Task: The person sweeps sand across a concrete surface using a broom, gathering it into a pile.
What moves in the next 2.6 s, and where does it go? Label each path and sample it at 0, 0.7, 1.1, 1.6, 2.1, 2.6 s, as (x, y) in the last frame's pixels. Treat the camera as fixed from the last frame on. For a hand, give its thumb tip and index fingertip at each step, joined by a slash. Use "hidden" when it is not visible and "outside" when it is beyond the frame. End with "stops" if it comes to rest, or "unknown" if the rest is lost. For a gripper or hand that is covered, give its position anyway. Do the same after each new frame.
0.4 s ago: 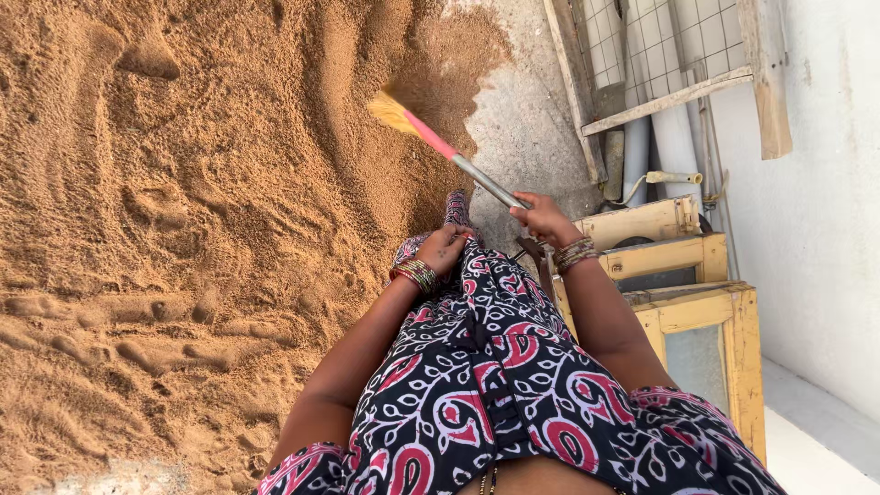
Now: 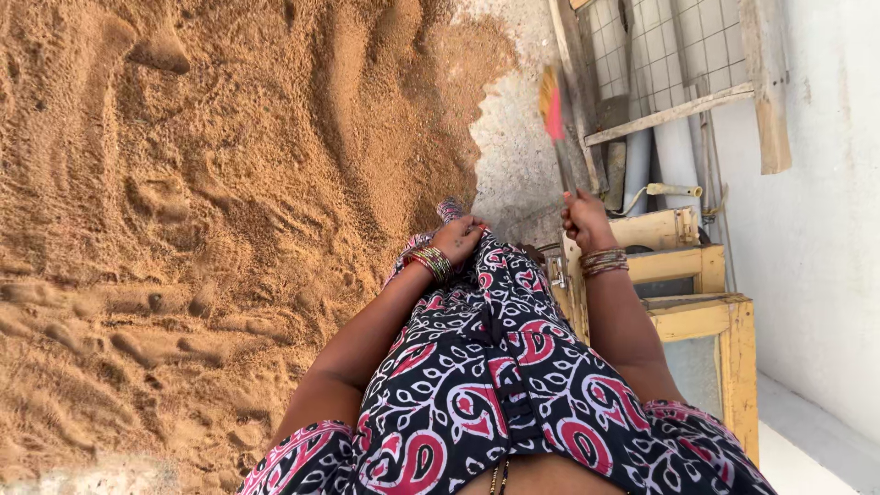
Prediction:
broom with pink and silver handle: (558, 139) (477, 141) (563, 134) (451, 135) (559, 113) (451, 83)
left hand: (481, 233)/(482, 231) (486, 232)/(490, 231) (477, 228)/(480, 229) (482, 229)/(486, 230) (469, 211)/(474, 212) (464, 167)/(466, 168)
right hand: (562, 199)/(564, 194) (544, 221)/(547, 200) (564, 189)/(575, 183) (514, 203)/(518, 180) (559, 166)/(572, 162) (521, 156)/(522, 138)

